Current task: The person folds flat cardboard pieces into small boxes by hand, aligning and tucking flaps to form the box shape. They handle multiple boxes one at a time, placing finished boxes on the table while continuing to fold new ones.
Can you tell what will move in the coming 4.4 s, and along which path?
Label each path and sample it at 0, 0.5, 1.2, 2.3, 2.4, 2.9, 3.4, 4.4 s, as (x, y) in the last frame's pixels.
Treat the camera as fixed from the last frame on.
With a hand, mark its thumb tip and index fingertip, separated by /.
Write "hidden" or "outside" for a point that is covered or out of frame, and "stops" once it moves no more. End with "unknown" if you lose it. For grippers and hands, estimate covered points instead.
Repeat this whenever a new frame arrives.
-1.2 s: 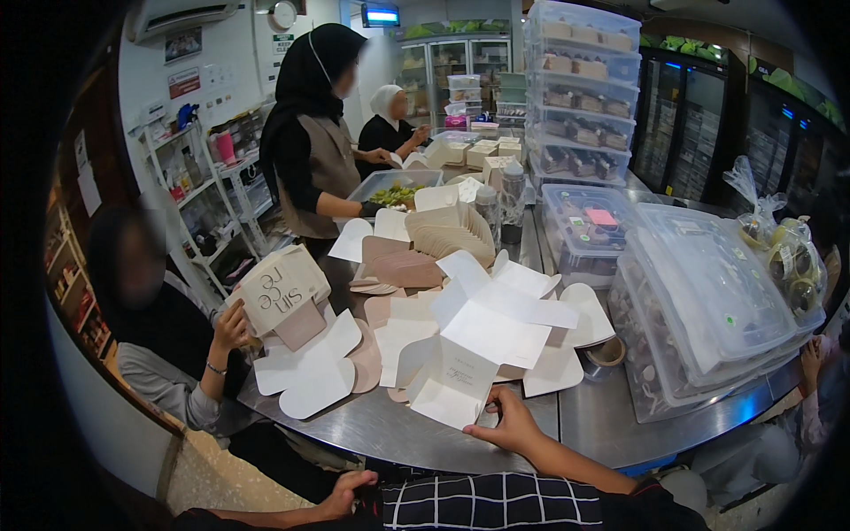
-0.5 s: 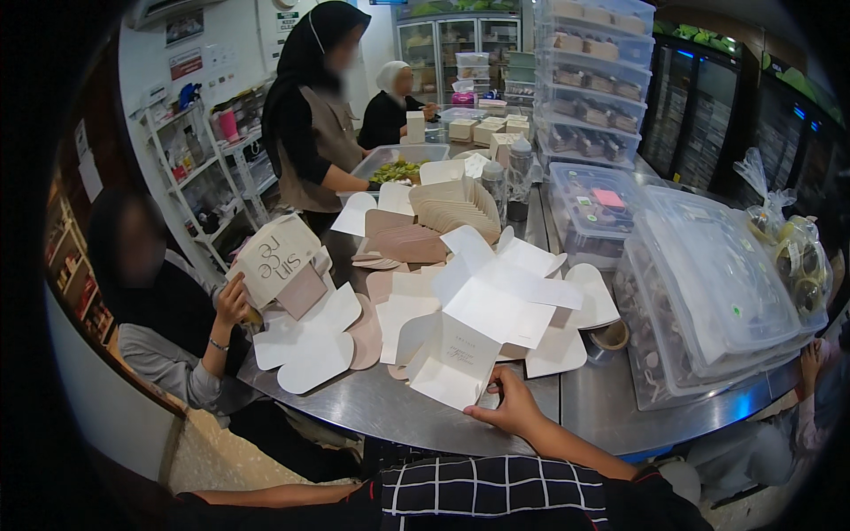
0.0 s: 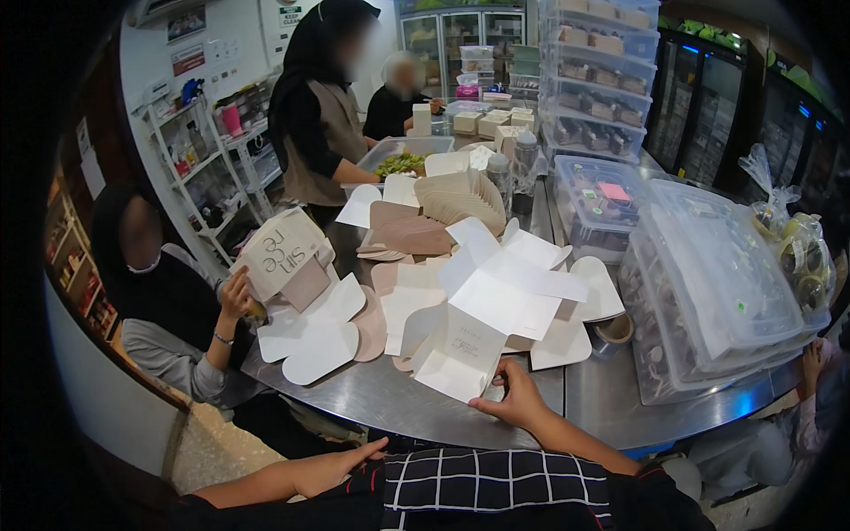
partly folded white cardboard box: (486, 315) (487, 314) (494, 311) (548, 267) (547, 273) (541, 286) stops
left hand: (368, 492)/(384, 444) (373, 509)/(394, 492) (336, 505)/(339, 506) (515, 356)/(505, 317) (517, 356)/(503, 323) (513, 350)/(513, 339) (507, 346)/(507, 343) (499, 334)/(497, 334)
right hand: (471, 403)/(493, 374) (471, 402)/(493, 372) (482, 392)/(500, 360) (576, 350)/(598, 321) (556, 359)/(578, 331) (498, 368)/(511, 331) (513, 347)/(521, 334) (506, 343)/(513, 325)

